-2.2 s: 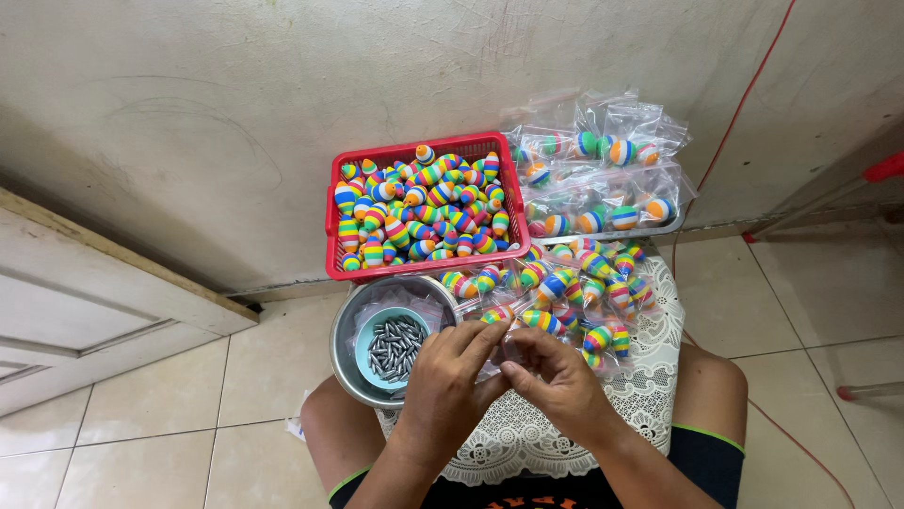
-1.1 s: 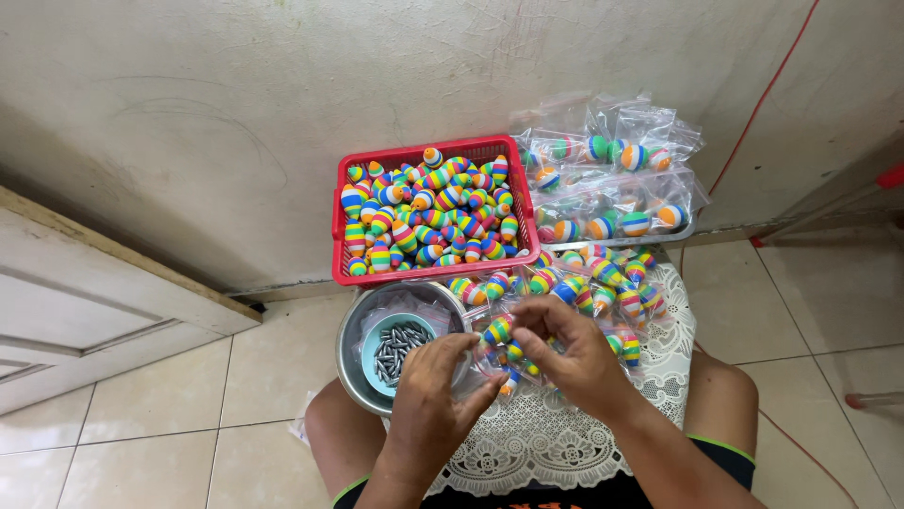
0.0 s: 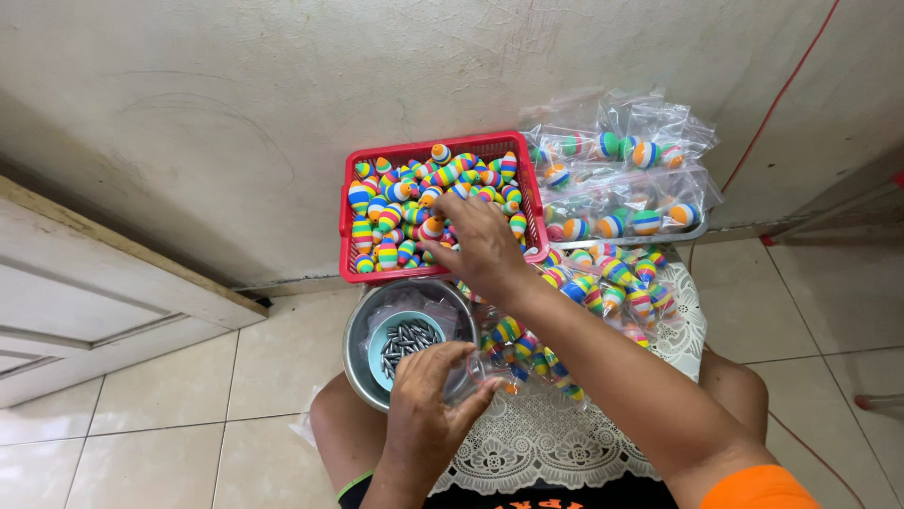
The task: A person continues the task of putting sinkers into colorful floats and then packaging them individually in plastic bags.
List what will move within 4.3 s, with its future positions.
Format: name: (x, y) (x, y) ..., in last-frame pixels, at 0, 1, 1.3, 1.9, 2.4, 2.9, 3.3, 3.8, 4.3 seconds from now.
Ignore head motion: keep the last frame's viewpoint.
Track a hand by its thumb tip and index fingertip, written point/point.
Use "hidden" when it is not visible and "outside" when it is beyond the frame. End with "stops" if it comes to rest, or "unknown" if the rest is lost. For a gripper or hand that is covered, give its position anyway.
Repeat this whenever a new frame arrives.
rainbow-striped float with orange tip: hidden (549, 344) (551, 345) (523, 349) (503, 349) (536, 381) (537, 377) (536, 392) (544, 407)
small clear zip bag: (466, 376) (524, 356) (530, 353) (525, 349) (514, 348) (539, 368) (544, 365) (538, 381) (544, 398)
left hand: (499, 384)/(475, 353) (560, 367)/(538, 327) (559, 367)/(541, 325) (550, 371)/(486, 290) (537, 358)/(517, 317) (548, 370)/(546, 354) (547, 363)/(543, 363) (548, 372)/(544, 379) (548, 390)/(546, 389)
right hand: (421, 247)/(433, 215) (557, 359)/(573, 336) (548, 369)/(566, 336) (555, 350)/(551, 349) (551, 362)/(535, 358) (554, 372)/(548, 375) (551, 375)/(557, 345) (544, 375)/(542, 371) (547, 391)/(553, 400)

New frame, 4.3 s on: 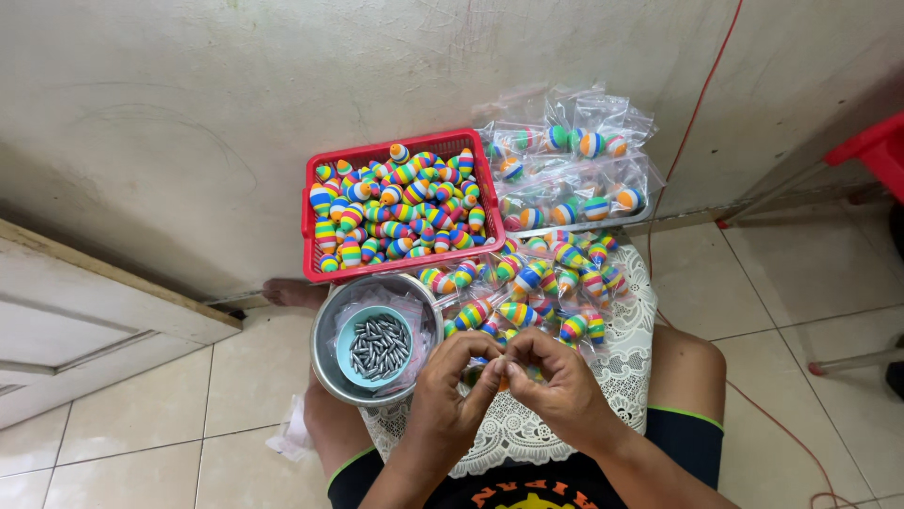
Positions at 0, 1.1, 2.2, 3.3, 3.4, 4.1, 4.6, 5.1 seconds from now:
rainbow-striped float with orange tip: (500, 379) (490, 365) (490, 358) (504, 413) (503, 411) (498, 413) (571, 315) (599, 272)
small clear zip bag: (500, 370) (488, 358) (490, 353) (507, 408) (506, 406) (502, 407) (575, 315) (603, 271)
left hand: (501, 361)/(499, 361) (494, 356)/(489, 357) (492, 352)/(485, 354) (505, 394)/(503, 410) (503, 393)/(502, 406) (507, 406)/(504, 401) (447, 369)/(441, 350) (434, 361)/(428, 342)
right hand: (504, 365)/(510, 373) (506, 357)/(508, 356) (508, 359)/(512, 361) (523, 416)/(529, 428) (521, 416)/(529, 428) (510, 414)/(515, 420) (600, 324)/(596, 320) (632, 288)/(635, 282)

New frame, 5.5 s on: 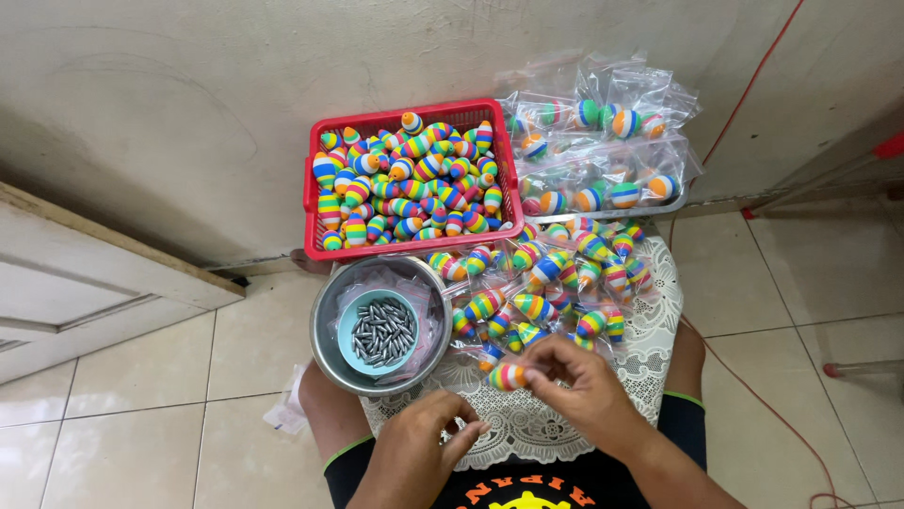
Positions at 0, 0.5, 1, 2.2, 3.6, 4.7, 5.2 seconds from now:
rainbow-striped float with orange tip: (510, 376) (462, 370) (461, 360) stops
small clear zip bag: (513, 376) (463, 373) stops
rainbow-striped float with orange and blue tips: hidden hidden hidden hidden hidden (376, 191) (392, 240)
left hand: (486, 430)/(470, 430) (468, 441)/(454, 425) (470, 421)/(463, 373) (426, 387)/(418, 378) (380, 205)/(375, 197) (388, 197)/(368, 184) (377, 248)/(386, 229)
right hand: (521, 377)/(521, 373) (477, 391)/(471, 386) (479, 391)/(466, 375) (481, 436)/(489, 432) (505, 426)/(513, 426) (507, 425)/(516, 426) (502, 433)/(508, 432)

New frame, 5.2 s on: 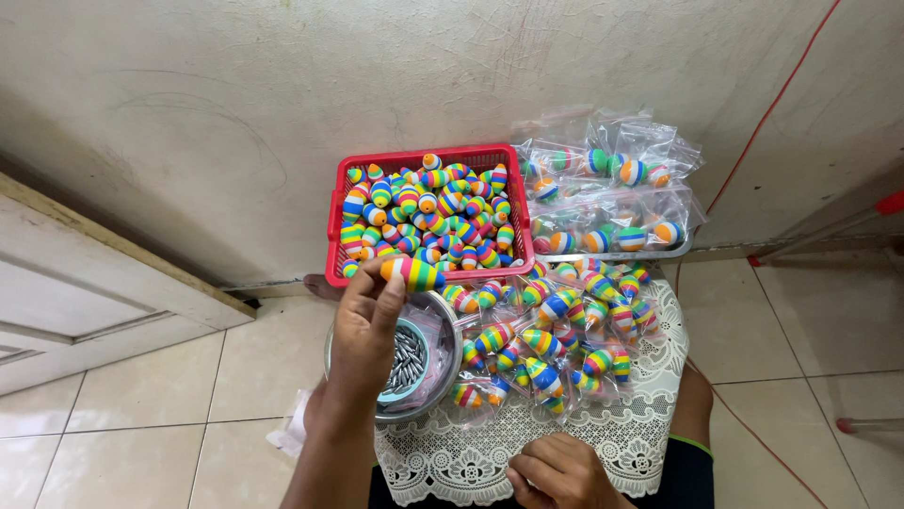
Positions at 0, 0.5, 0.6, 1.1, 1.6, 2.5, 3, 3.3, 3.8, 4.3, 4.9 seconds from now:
rainbow-striped float with orange and blue tips: (412, 273) (511, 399) (514, 405) (562, 416) (521, 466) (521, 467) (520, 467) (523, 465) (570, 414) (546, 380) (557, 396)
small clear zip bag: hidden hidden hidden hidden hidden hidden (418, 312) (404, 298) (478, 360) (480, 368) (502, 385)
left hand: (398, 280)/(407, 262) (517, 410)/(512, 394) (528, 416)/(519, 401) (520, 456)/(516, 426) (432, 350)/(417, 340) (428, 333)/(426, 320) (428, 311)/(417, 318) (402, 302)/(400, 311) (459, 348)/(467, 343) (488, 360)/(479, 333) (533, 413)/(519, 365)
right hand: (507, 470)/(512, 469) (509, 425)/(525, 393) (516, 424)/(519, 395) (548, 425)/(548, 403) (494, 460)/(505, 467) (493, 458)/(507, 466) (495, 458)/(507, 467) (498, 458)/(504, 461) (534, 403)/(528, 387) (501, 375)/(519, 387) (515, 368)/(534, 403)

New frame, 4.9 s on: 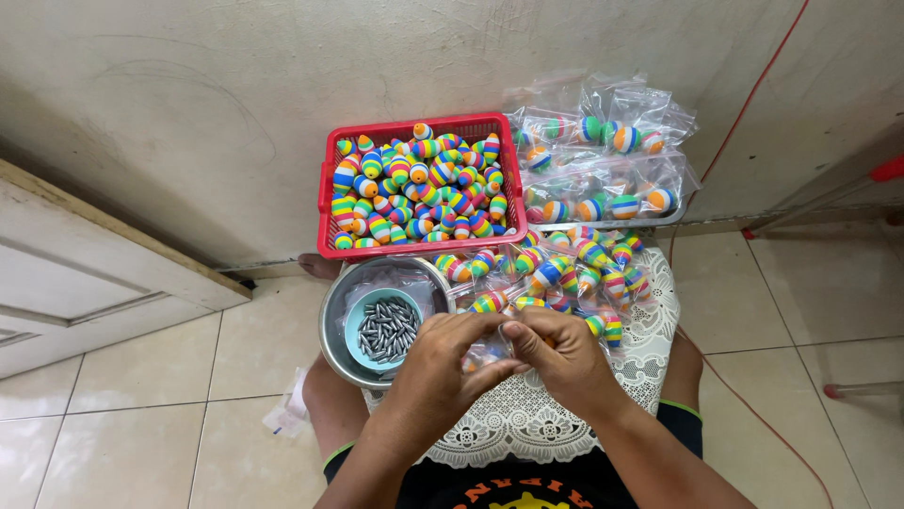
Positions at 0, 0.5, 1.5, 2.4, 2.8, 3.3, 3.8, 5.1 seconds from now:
rainbow-striped float with orange and blue tips: (548, 356) (558, 369) (548, 369) (546, 374) (545, 382) (594, 349) (539, 304) (484, 348)
small clear zip bag: (494, 346) (491, 341) (495, 341) (490, 339) (477, 337) (435, 322) (475, 354) (474, 360)
left hand: (525, 372)/(511, 326) (517, 365)/(507, 312) (516, 352)/(506, 310) (508, 347)/(497, 313) (494, 334)/(486, 310) (435, 320)/(448, 298) (459, 329)/(506, 334) (467, 326)/(509, 332)
right hand: (507, 328)/(526, 363) (529, 356)/(505, 341) (512, 362)/(503, 320) (514, 364)/(503, 347) (516, 358)/(493, 330) (597, 311)/(575, 310) (544, 314)/(560, 282) (483, 353)/(496, 342)

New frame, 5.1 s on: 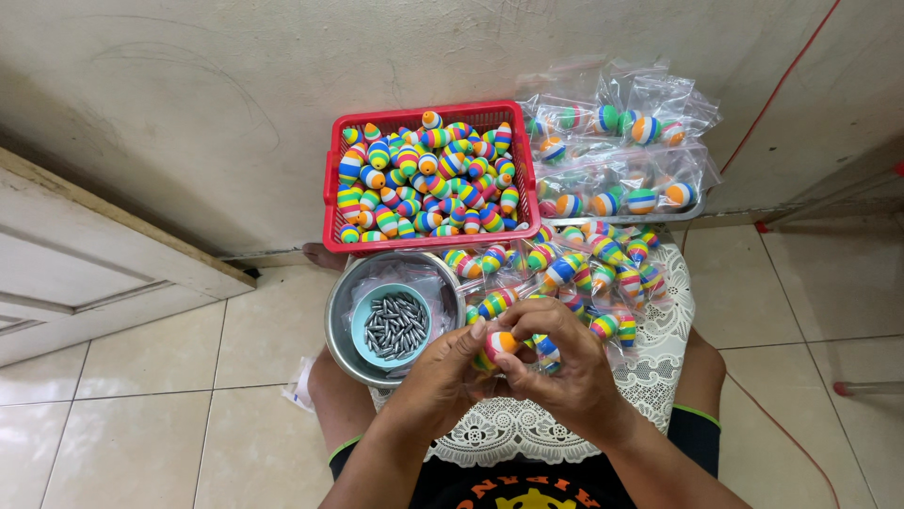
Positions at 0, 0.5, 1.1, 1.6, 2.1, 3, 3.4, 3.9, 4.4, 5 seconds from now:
rainbow-striped float with orange and blue tips: (499, 348) (497, 348) (484, 343) (505, 341) (507, 358) (503, 353) (482, 348) (492, 406) (501, 432) (593, 343)
small clear zip bag: (489, 361) (497, 348) (489, 343) (503, 338) (507, 345) (505, 344) (489, 344) (507, 403) (511, 432) (597, 352)
left hand: (481, 324)/(523, 330) (474, 331)/(517, 333) (510, 353)/(497, 332) (508, 329)/(503, 331) (510, 327)/(509, 330) (503, 324)/(501, 335) (481, 320)/(479, 328) (502, 396)/(499, 396) (533, 427)/(524, 403) (540, 416)/(530, 381)
right hand: (499, 354)/(513, 343) (524, 333)/(523, 345) (522, 342)/(519, 341) (523, 342)/(524, 347) (519, 338)/(518, 336) (513, 342)/(516, 349) (503, 361)/(508, 370) (502, 426)/(505, 407) (524, 434)/(524, 439) (597, 372)/(607, 372)

